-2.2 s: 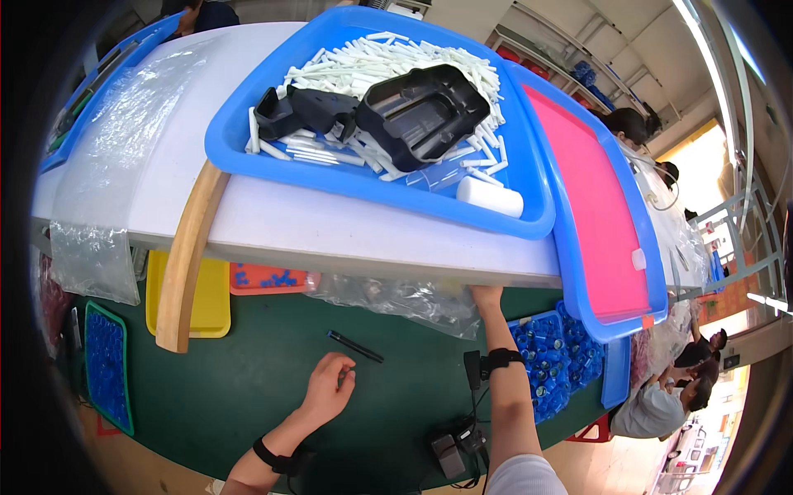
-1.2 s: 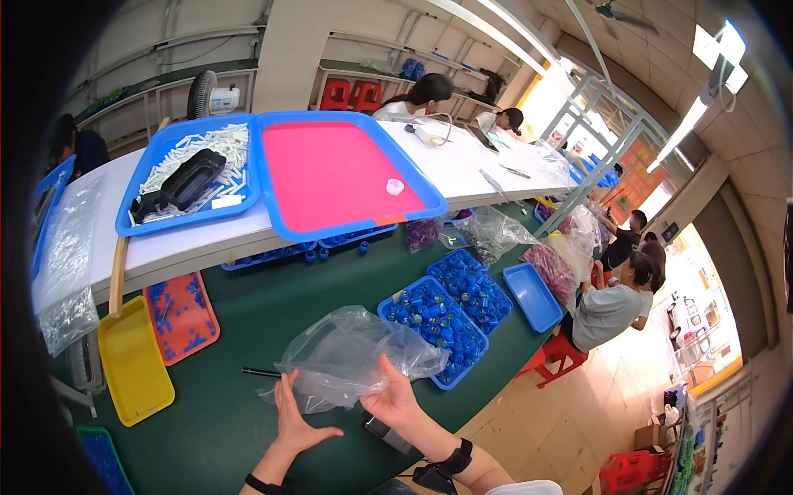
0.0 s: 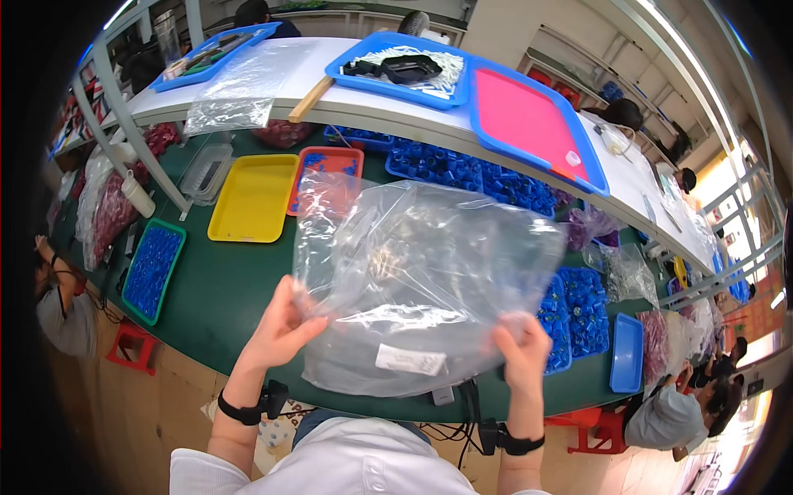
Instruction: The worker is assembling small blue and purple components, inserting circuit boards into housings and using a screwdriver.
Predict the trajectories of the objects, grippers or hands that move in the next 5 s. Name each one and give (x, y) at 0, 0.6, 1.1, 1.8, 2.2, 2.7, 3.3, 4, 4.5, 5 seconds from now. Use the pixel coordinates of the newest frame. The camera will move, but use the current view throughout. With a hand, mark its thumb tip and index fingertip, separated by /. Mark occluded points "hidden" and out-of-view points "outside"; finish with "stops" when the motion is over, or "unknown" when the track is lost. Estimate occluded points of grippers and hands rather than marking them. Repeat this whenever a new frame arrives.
clear plastic bag: (415, 285) (386, 337) (337, 327) (309, 309) (346, 313) (345, 296) stops
empty clear plastic box: hidden hidden hidden hidden hidden hidden hidden (206, 168) (213, 166) (246, 174)
left hand: (322, 329)/(307, 303) (340, 350)/(301, 281) (263, 327)/(244, 316) (279, 305)/(252, 295) (230, 327)/(219, 324) (194, 390)/(191, 389) (163, 302)/(166, 302) (208, 210)/(208, 207) (204, 195)/(207, 202) (194, 196)/(198, 196)
right hand: (494, 333)/(500, 321) (450, 376)/(481, 309) (487, 276)/(495, 280) (312, 353)/(298, 320) (374, 350)/(344, 328) (372, 354)/(370, 353) (360, 337)/(363, 345) (221, 180)/(229, 188) (230, 179)/(235, 179) (271, 186)/(278, 183)

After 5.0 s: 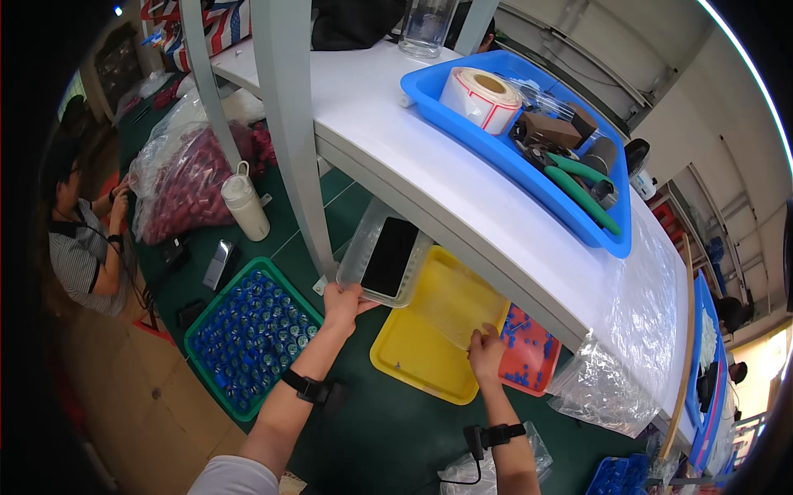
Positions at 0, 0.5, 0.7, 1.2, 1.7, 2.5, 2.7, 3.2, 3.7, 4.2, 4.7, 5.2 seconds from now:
clear plastic box with black phone: (388, 254) (422, 310) (428, 315) (422, 320) (427, 319) (395, 254) (389, 250) stops
empty clear plastic box: (456, 303) (436, 333) (439, 331) (426, 327) (429, 327) (398, 258) (392, 253) (389, 255) hidden hidden hidden hidden
green tray of blue housings: (254, 338) (254, 338) (254, 338) (254, 338) (254, 338) (254, 338) (254, 338) (254, 338) (246, 336) (272, 380) (310, 452) (392, 485)
left hand: (359, 287)/(364, 286) (392, 319)/(383, 321) (393, 317)/(373, 317) (353, 250)/(344, 235) (371, 260)/(365, 252) (338, 295)/(346, 270) (271, 328)/(272, 312) (206, 384)/(206, 383) (200, 368)/(206, 362) (234, 415)/(230, 406) (261, 478)/(256, 469) outside/(313, 474)
right hand: (478, 331)/(483, 324) (432, 355)/(428, 344) (454, 346)/(443, 337) (437, 341)/(438, 341) (442, 342)/(445, 341) (413, 275)/(415, 274) (398, 273)/(402, 273) (424, 380)/(419, 381) (460, 477)/(454, 473) outside outside outside

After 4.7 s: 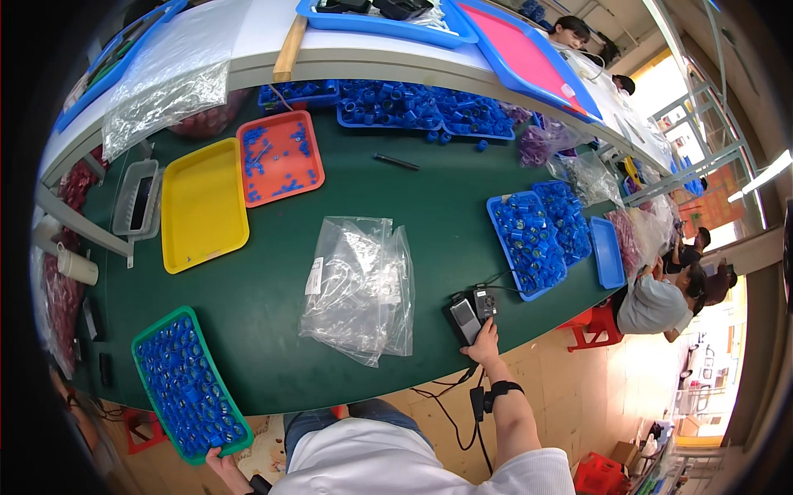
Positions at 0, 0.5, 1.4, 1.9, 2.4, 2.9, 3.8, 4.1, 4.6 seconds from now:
green tray of blue housings: (188, 386) (229, 360) (381, 249) (447, 231) (471, 221) (481, 209) (438, 274) (469, 265) (478, 280)
gray power bank: (463, 321) (445, 319) (438, 308) (413, 312) hidden hidden hidden hidden hidden
black box with cables: (484, 303) (466, 299) (462, 304) (438, 304) (427, 292) hidden hidden hidden hidden
left hand: (224, 454)/(215, 448) (233, 442)/(215, 408) (309, 326)/(311, 304) (353, 328)/(354, 306) (430, 303)/(435, 287) (456, 290)/(462, 280) (413, 357)/(405, 314) (448, 346)/(440, 309) (361, 293)/(392, 283)
right hand: (459, 351)/(491, 315) (447, 345)/(469, 324) (431, 336)/(460, 316) (405, 352)/(428, 331) (404, 343)/(410, 325) (418, 346)/(429, 325) (510, 323)/(487, 302) (534, 299)/(509, 285) (548, 310)/(522, 297)

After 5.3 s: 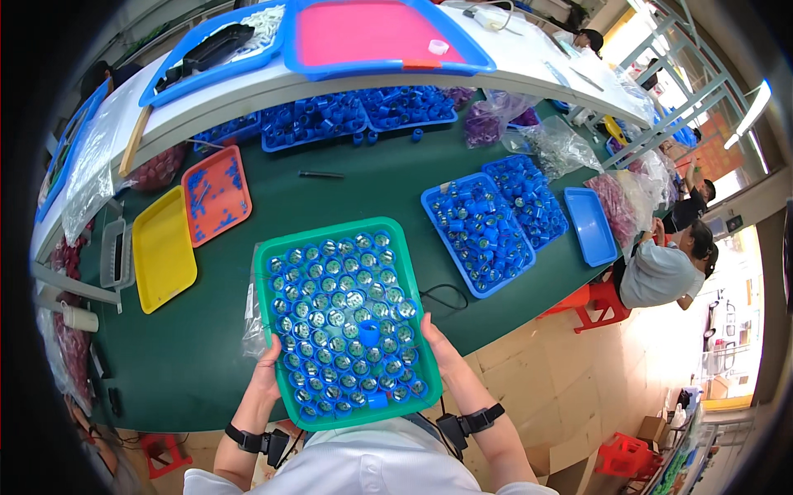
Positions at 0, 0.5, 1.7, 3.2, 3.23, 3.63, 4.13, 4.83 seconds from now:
green tray of blue housings: (347, 322) (290, 318) (293, 311) stops
gray power bank: hidden (385, 326) (385, 326) (386, 329) (384, 330) (385, 336) (418, 320) (405, 294)
black box with cables: hidden (414, 324) (418, 318) (418, 331) (418, 332) (433, 308) (440, 304) (430, 291)
left hand: (276, 333)/(301, 327) (236, 337)/(253, 330) (269, 353)/(268, 353) (387, 331)/(365, 336) (387, 332)/(365, 335) (371, 339)/(376, 318) (403, 327)/(417, 298) (389, 295)/(412, 279)
right hand: (427, 314)/(392, 313) (412, 352)/(434, 323) (412, 331)/(430, 308) (419, 336)/(404, 321) (420, 335)/(404, 321) (427, 307)/(417, 289) (432, 286)/(433, 276) (560, 264)/(554, 265)

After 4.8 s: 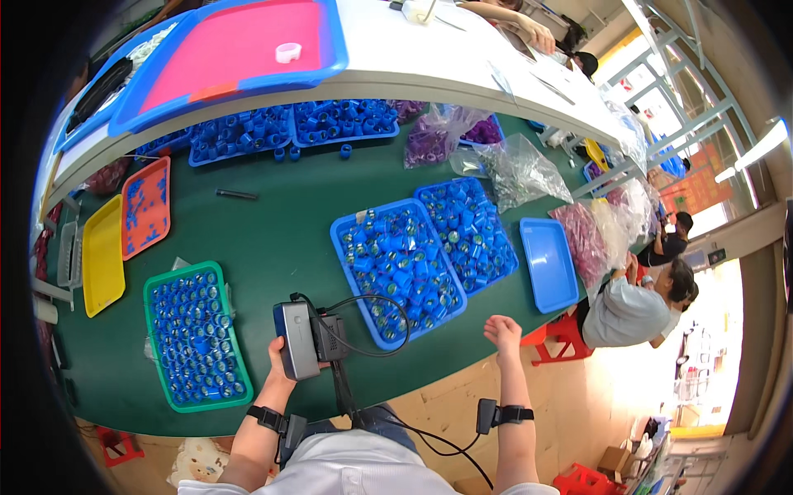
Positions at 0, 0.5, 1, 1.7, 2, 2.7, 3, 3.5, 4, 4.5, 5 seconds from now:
gray power bank: (296, 339) (319, 323) hidden hidden hidden hidden (290, 346) (283, 369) (296, 388) (375, 419) (446, 459)
black box with cables: (328, 337) (349, 316) hidden hidden hidden hidden (323, 340) (323, 362) (341, 391) (414, 441) (468, 481)
blue tray of blue housings: (396, 272) (398, 272) (385, 286) hidden hidden (407, 301) (410, 331) (390, 335) (414, 372) (478, 440) (504, 481)
left hand: (278, 339)/(313, 320) (306, 323)/(328, 307) (294, 321)/(297, 303) unknown
right hand: (494, 316)/(488, 315) (454, 312)/(452, 310) (418, 299)/(416, 294) (410, 277)/(408, 282) (413, 285)/(410, 292) (425, 306)/(422, 313) (447, 331)/(442, 330) (450, 330)/(446, 345) (474, 369)/(469, 388) (505, 459)/(489, 470) outside

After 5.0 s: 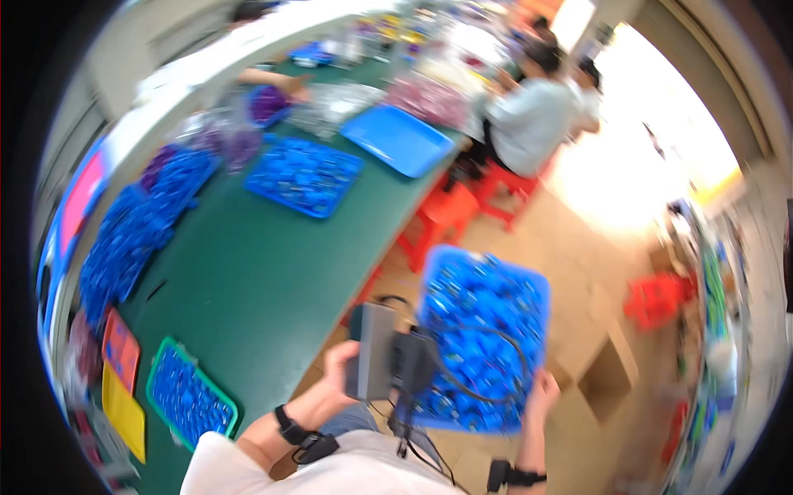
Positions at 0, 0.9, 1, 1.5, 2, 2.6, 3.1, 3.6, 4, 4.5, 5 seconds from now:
gray power bank: (370, 351) (273, 354) (265, 355) (234, 349) (242, 326) (247, 390) (251, 388) (241, 382) (238, 376) (239, 380) (235, 367)
black box with cables: (413, 361) (310, 346) (299, 347) (253, 329) (259, 306) (261, 369) (267, 370) (252, 363) (250, 359) (252, 360) (247, 350)
blue tray of blue housings: (478, 340) (379, 300) (366, 297) (290, 288) (273, 265) (258, 243) stops
small blue housing: (268, 138) (268, 138) (268, 138) (268, 138) (268, 138) (268, 138) (263, 128) (255, 113) (254, 114) (268, 89) (264, 110)
left hand: (351, 342)/(392, 337) (254, 353)/(296, 327) (246, 355)/(285, 328) (218, 353)/(239, 333) (230, 332)/(245, 315) (235, 398)/(239, 380) (251, 387)/(249, 389) (234, 381)/(242, 377) (231, 375)/(239, 372) (232, 378)/(239, 372) (227, 365)/(237, 361)
right hand: (538, 368)/(532, 383) (464, 299)/(468, 321) (450, 292)/(455, 314) (342, 259)/(348, 268) (313, 232)/(320, 238) (301, 140)/(299, 144) (271, 129)/(268, 122) (252, 119)/(247, 104) (250, 120)/(246, 103) (279, 80)/(262, 91) (272, 102)/(256, 108)

